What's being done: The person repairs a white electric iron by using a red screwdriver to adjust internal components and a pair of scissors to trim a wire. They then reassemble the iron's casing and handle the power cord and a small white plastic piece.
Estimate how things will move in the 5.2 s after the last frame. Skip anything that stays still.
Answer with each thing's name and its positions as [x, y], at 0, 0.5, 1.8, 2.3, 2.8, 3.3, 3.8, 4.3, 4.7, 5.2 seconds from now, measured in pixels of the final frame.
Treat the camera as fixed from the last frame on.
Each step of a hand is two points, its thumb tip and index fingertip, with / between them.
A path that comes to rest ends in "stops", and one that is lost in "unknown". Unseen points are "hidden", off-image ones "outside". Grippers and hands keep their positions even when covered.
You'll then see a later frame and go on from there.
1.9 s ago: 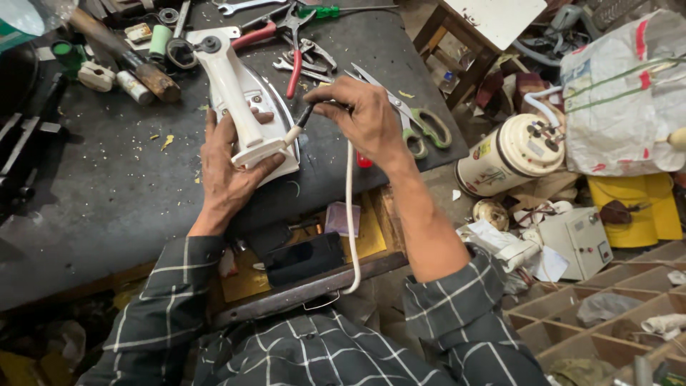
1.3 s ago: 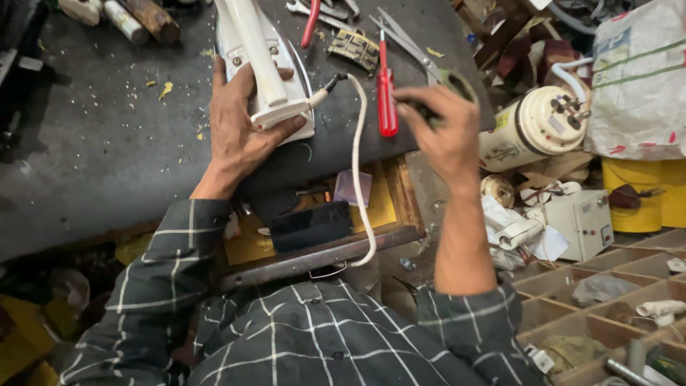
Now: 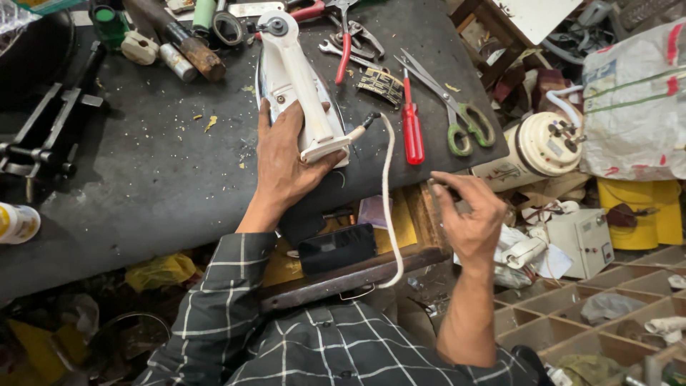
white electric iron: [296, 91] [293, 92] [313, 79] [301, 73] [291, 66] [280, 39] [268, 32] [276, 24] [273, 14] [278, 17]
white iron back cover: [326, 150] [324, 148] [321, 100] [307, 82] [296, 71] [285, 55] [284, 49] [287, 49] [282, 35] [290, 33]
left hand: [345, 155]/[321, 106] [342, 153]/[320, 109] [338, 69]/[303, 51] [311, 102]/[277, 47] [307, 84]/[254, 33] [313, 104]/[202, 3] [312, 99]/[228, 39] [312, 97]/[214, 19] [313, 87]/[214, 4] [284, 64]/outside
right hand: [436, 186]/[440, 172] [413, 162]/[419, 146] [330, 127]/[357, 63] [333, 103]/[343, 45] [322, 94]/[333, 30] [309, 99]/[331, 12] [303, 96]/[324, 17] [294, 99]/[320, 24] [296, 91]/[295, 34] [297, 87]/[301, 37]

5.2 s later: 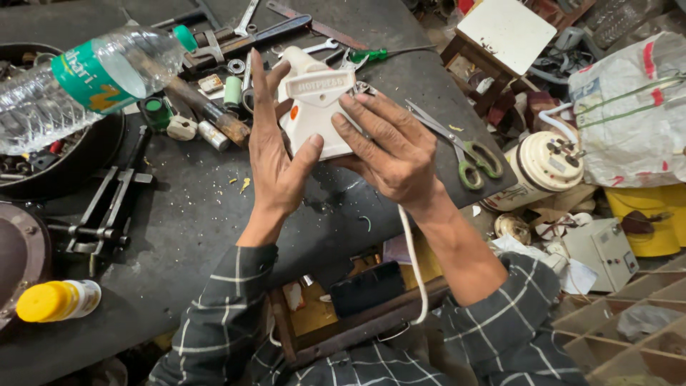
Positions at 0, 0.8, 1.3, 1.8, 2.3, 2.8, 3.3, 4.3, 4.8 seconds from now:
white electric iron: [313, 102] [319, 142] [340, 166] [333, 169] [331, 169] [329, 166] [330, 170] [342, 189] [341, 190]
white iron back cover: [324, 113] [345, 173] [377, 207] [372, 212] [372, 214] [383, 269] [356, 288] [384, 299] [384, 299]
wooden drawer: [359, 295] [359, 295] [359, 295] [359, 295] [359, 295] [359, 295] [359, 295] [369, 290] [374, 296]
left hand: [322, 140]/[250, 63] [344, 176]/[271, 94] [373, 218]/[322, 148] [368, 220]/[316, 158] [352, 224]/[320, 162] [349, 225]/[316, 163] [347, 225]/[310, 171] [343, 227]/[315, 180] [347, 225]/[312, 180]
right hand: [330, 154]/[334, 116] [345, 198]/[357, 171] [368, 222]/[389, 199] [354, 236]/[370, 207] [352, 239]/[365, 210] [360, 298]/[384, 247] [348, 310]/[344, 273] [405, 326]/[408, 300] [413, 338]/[416, 318]

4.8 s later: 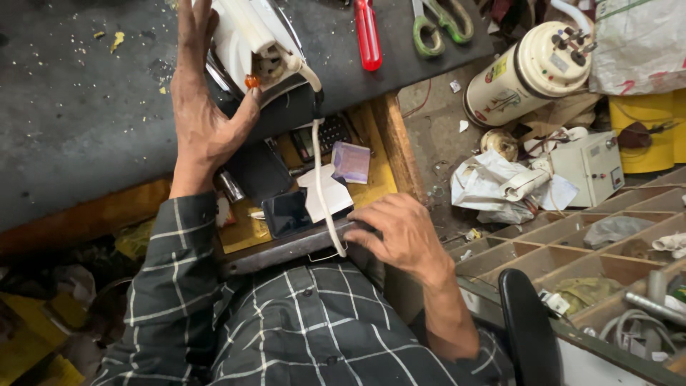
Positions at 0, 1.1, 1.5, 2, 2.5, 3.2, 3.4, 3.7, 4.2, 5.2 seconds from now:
white electric iron: [250, 43] [221, 26] stops
white iron back cover: [324, 193] [324, 193] [324, 193] [324, 193] [324, 193] [324, 193] [324, 193] [324, 193] [324, 193] [297, 205]
wooden drawer: [316, 193] [298, 194] stops
small white plastic piece: hidden [366, 112] [371, 140] [273, 171] [254, 157] [253, 156] [251, 155] [253, 157] [249, 156] [208, 202]
thin brown rod: hidden [387, 140] [433, 170] [327, 180] [315, 172] [314, 172] [310, 171] [318, 171] [321, 167] hidden
left hand: [259, 91]/[182, 4] [222, 85]/[155, 9] [239, 141]/[223, 94] [255, 162]/[268, 138] [234, 141]/[241, 118] [236, 136]/[244, 119] [232, 134]/[242, 119] [236, 136]/[243, 122] [226, 136]/[237, 121] [184, 180]/[205, 159]
right hand: [349, 232]/[357, 213] [399, 166]/[397, 153] [457, 185]/[464, 172] [355, 180]/[346, 185] [329, 174]/[327, 178] [312, 173]/[319, 171] [311, 171]/[316, 172] [311, 173]/[322, 166] [333, 173]/[342, 163] [305, 199]/[293, 186]

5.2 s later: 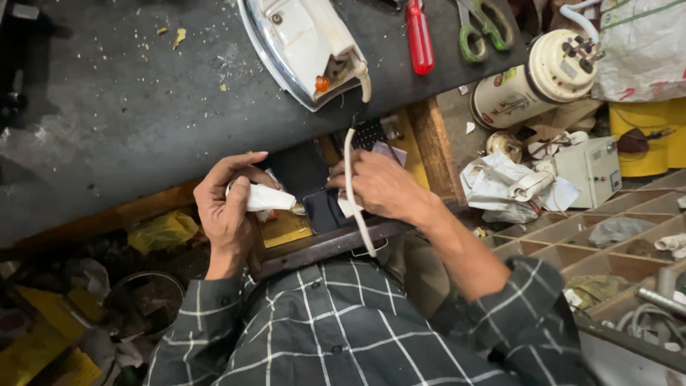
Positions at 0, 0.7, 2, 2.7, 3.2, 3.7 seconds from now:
white iron back cover: [349, 202] hidden hidden [389, 196] stops
small white plastic piece: [265, 197] [267, 194] [271, 195] [271, 194] [270, 194] [303, 191]
black smartphone: [325, 211] [333, 210] [334, 213] [333, 212] [365, 169] [410, 167]
left hand: [245, 176]/[261, 156] [245, 175]/[260, 156] [250, 177]/[265, 157] [251, 176]/[264, 155] [248, 177]/[263, 156] [321, 190]/[315, 162]
right hand: [345, 196]/[334, 184] [351, 193]/[343, 182] [362, 199]/[343, 194] [350, 205]/[337, 190] [378, 150]/[368, 141] [417, 158]/[410, 136]

